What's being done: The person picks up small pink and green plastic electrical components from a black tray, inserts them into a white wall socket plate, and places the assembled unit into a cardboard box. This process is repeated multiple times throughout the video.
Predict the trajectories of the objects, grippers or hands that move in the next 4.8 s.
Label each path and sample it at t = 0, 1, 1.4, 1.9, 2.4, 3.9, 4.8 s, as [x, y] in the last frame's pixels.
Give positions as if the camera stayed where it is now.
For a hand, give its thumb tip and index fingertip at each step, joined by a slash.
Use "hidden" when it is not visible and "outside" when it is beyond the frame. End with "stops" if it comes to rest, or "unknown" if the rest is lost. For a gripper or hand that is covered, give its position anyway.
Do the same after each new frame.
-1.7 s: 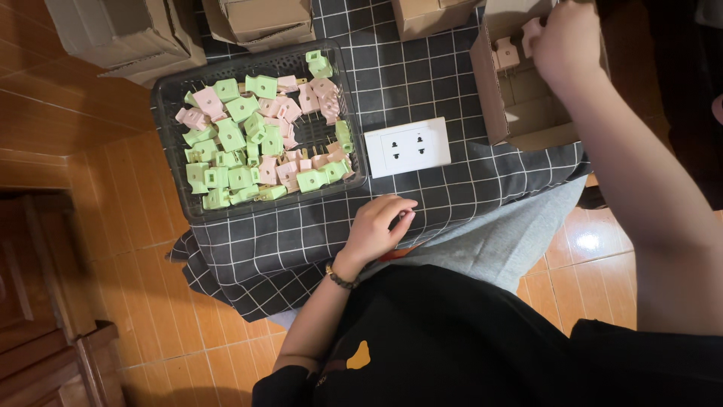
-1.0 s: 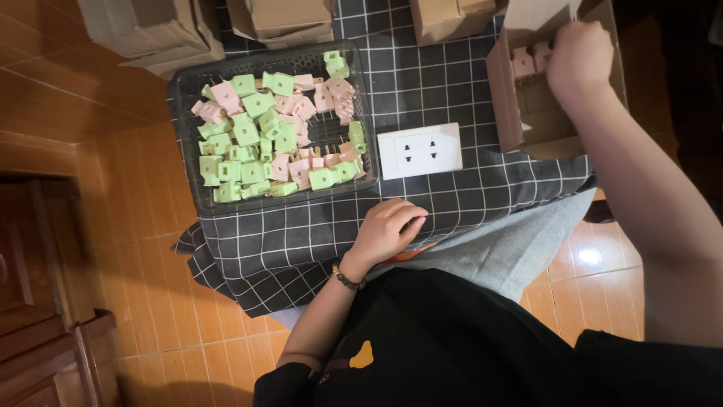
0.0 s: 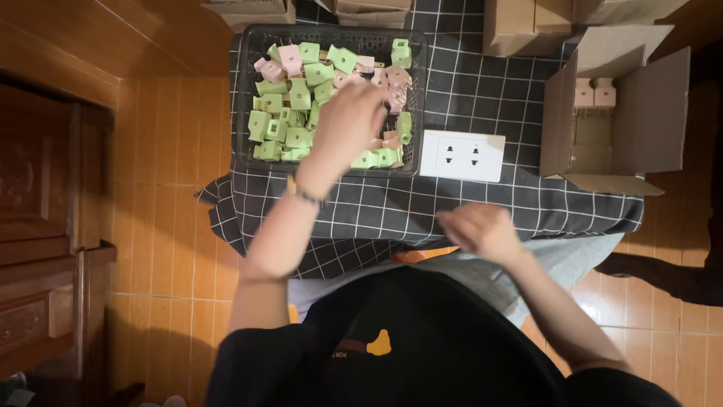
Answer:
pink plastic plug: [381, 79] [483, 107] [518, 92] [504, 97] [512, 95] [517, 96] [506, 107]
left hand: [381, 110]/[390, 103] [500, 143]/[523, 64] [498, 96]/[534, 47] [490, 67]/[518, 24] [489, 79]/[506, 48] [506, 104]/[514, 24] [523, 97]/[534, 47]
right hand: [446, 226]/[446, 219] [503, 113]/[497, 70] [537, 87]/[539, 53] [518, 109]/[534, 76] [524, 102]/[550, 46] [542, 107]/[569, 43] [521, 86]/[514, 31]

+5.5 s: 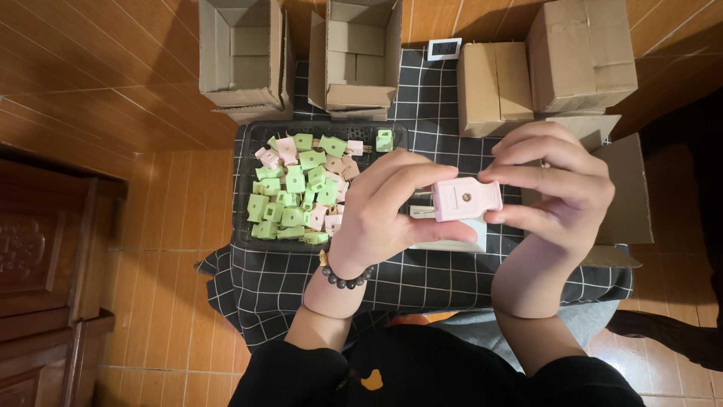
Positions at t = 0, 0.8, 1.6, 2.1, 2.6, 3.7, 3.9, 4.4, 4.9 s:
pink plastic plug: [467, 198] [481, 200] [474, 190] [478, 187] [472, 191] [472, 204] [475, 205] [418, 210] [436, 212]
left hand: [473, 236]/[449, 172] [466, 236]/[456, 172] [486, 218]/[473, 173] [457, 208]/[454, 168] [454, 205]/[455, 177] [472, 223]/[462, 196] [474, 225]/[474, 191] [432, 233]/[421, 187] [436, 224]/[430, 223]
right hand: [486, 215]/[485, 175] [503, 219]/[504, 171] [480, 182]/[472, 151] [495, 201]/[502, 165] [497, 206]/[504, 194] [466, 183]/[483, 155] [471, 194]/[483, 155] [437, 248]/[438, 208] [441, 248]/[456, 200]

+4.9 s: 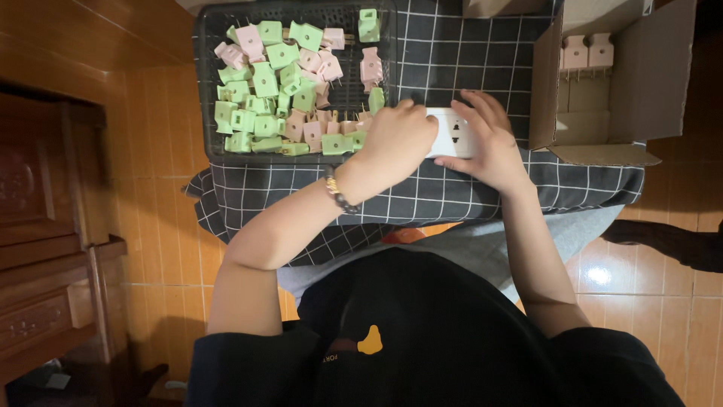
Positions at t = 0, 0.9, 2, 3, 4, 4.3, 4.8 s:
pink plastic plug: [422, 111] [450, 118] hidden [424, 133] [444, 142] [450, 144] [491, 186]
left hand: [429, 135]/[422, 133] [438, 123]/[457, 115] [469, 147]/[471, 124] [413, 140]/[433, 128] [444, 139]/[437, 121] [456, 159]/[466, 132] [458, 214]/[456, 154]
right hand: [434, 160]/[452, 103] [438, 161]/[454, 108] [444, 157]/[462, 103] [439, 160]/[462, 104] [438, 160]/[460, 103] [452, 159]/[471, 116] [497, 196]/[505, 176]

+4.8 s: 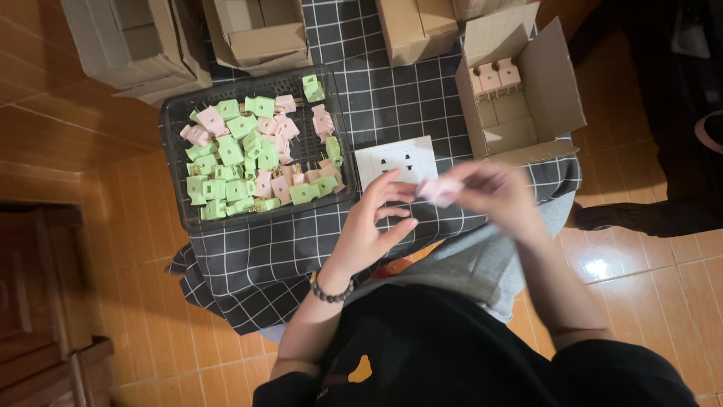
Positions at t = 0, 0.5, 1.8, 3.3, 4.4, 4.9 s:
pink plastic plug: [439, 191] [485, 66] [465, 77] hidden hidden hidden
pink plastic plug: [322, 120] [322, 120] [322, 120] [388, 119] [388, 126] [375, 118]
left hand: [415, 221]/[400, 170] [407, 231]/[413, 216] [298, 127]/[307, 115] [346, 107]/[333, 60] [357, 138]/[339, 77] [356, 131]/[330, 72]
right hand: [443, 198]/[446, 179] [484, 65]/[492, 67] [398, 207]/[396, 203] [393, 145]/[395, 96] [390, 149]/[403, 84] [373, 130]/[366, 67]

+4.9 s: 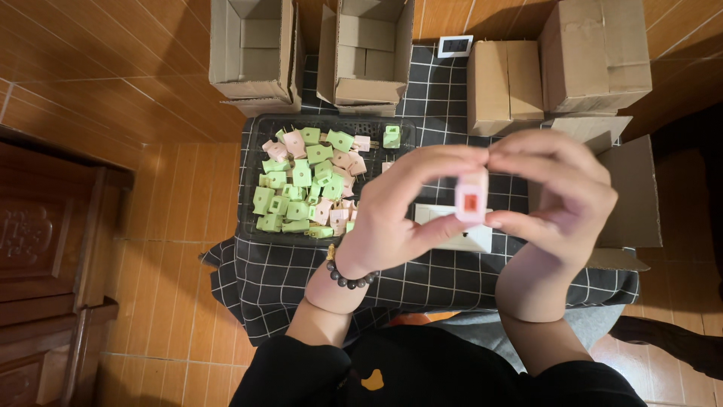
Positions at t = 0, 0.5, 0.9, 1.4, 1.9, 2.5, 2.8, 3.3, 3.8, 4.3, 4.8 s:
pink plastic plug: [471, 196] [479, 203] [480, 201] [486, 198] [479, 198] [488, 196] [483, 189] [483, 187] [464, 196] [456, 191] [462, 190]
left hand: [477, 220]/[473, 167] [480, 233]/[461, 171] [473, 224]/[466, 169] [473, 230]/[463, 168] [479, 224]/[467, 179] [476, 231]/[458, 172] [456, 196]/[468, 186] [461, 207]/[466, 177] [473, 212]/[464, 181] [465, 204]/[452, 158] [452, 213]/[451, 163]
right hand: [487, 220]/[494, 162] [495, 223]/[508, 179] [499, 228]/[514, 183] [505, 220]/[523, 176] [498, 195]/[503, 163] [507, 218]/[516, 175] [499, 196]/[516, 179] [502, 189]/[507, 159] [491, 195]/[477, 147] [485, 211]/[490, 173] [489, 201]/[493, 165]

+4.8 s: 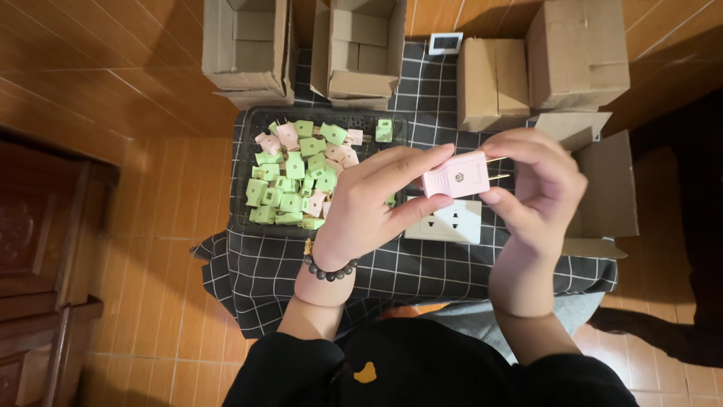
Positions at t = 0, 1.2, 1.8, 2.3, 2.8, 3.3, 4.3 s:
pink plastic plug: [456, 176] hidden [463, 213] [462, 213] [462, 214] [461, 214] [598, 153]
left hand: [448, 198]/[447, 148] [452, 219]/[443, 213] [446, 208]/[466, 209] [465, 216]/[468, 199] [463, 214]/[472, 190] [465, 221]/[461, 195] [449, 279]/[457, 270]
right hand: [482, 186]/[486, 152] [434, 237]/[452, 186] [439, 239]/[474, 184] [443, 238]/[471, 184] [447, 236]/[469, 185] [443, 238]/[468, 188] [598, 156]/[604, 151]

